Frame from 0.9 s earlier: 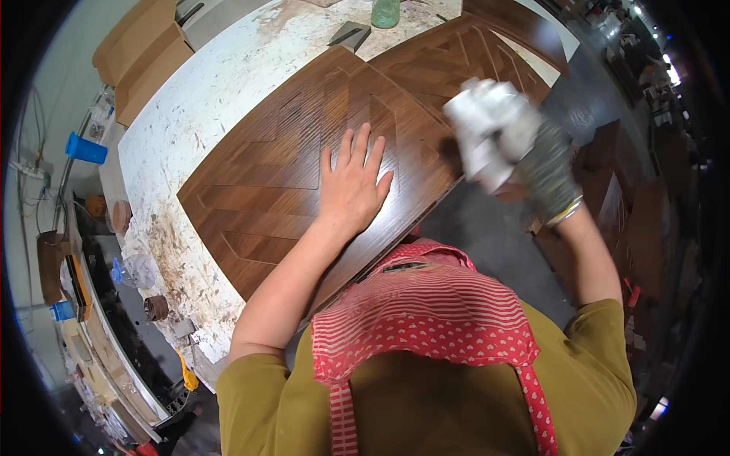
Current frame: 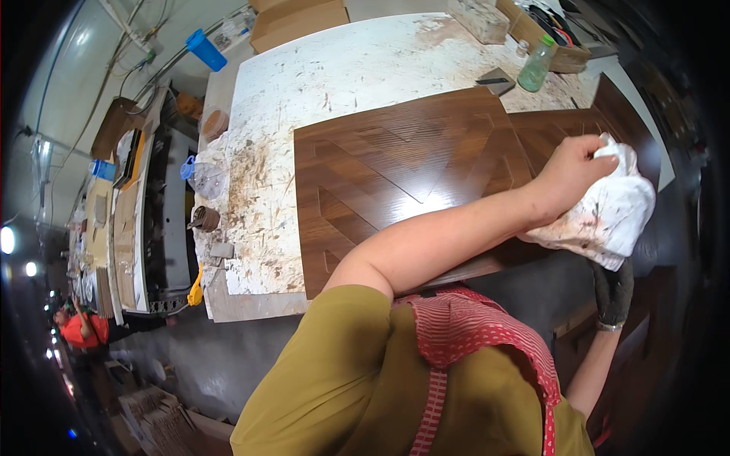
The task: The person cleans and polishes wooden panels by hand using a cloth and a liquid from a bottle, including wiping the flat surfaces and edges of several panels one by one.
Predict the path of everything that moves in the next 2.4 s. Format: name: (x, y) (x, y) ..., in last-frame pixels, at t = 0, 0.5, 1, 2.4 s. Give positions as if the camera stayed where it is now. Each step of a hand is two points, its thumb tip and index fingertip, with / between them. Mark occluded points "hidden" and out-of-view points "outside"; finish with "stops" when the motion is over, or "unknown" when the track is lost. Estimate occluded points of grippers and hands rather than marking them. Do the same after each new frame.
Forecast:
white stained cloth: (599, 211) (584, 215) (608, 188) (571, 154)
green plastic bottle: (535, 66) (535, 66) (535, 66) (533, 91)
left hand: (611, 163)/(615, 166) (613, 139)/(609, 160) (617, 163)/(620, 175) (541, 102)/(552, 103)
right hand: (622, 265)/(625, 246) (582, 218)/(589, 197) (591, 203)/(592, 187) (574, 162)/(575, 141)

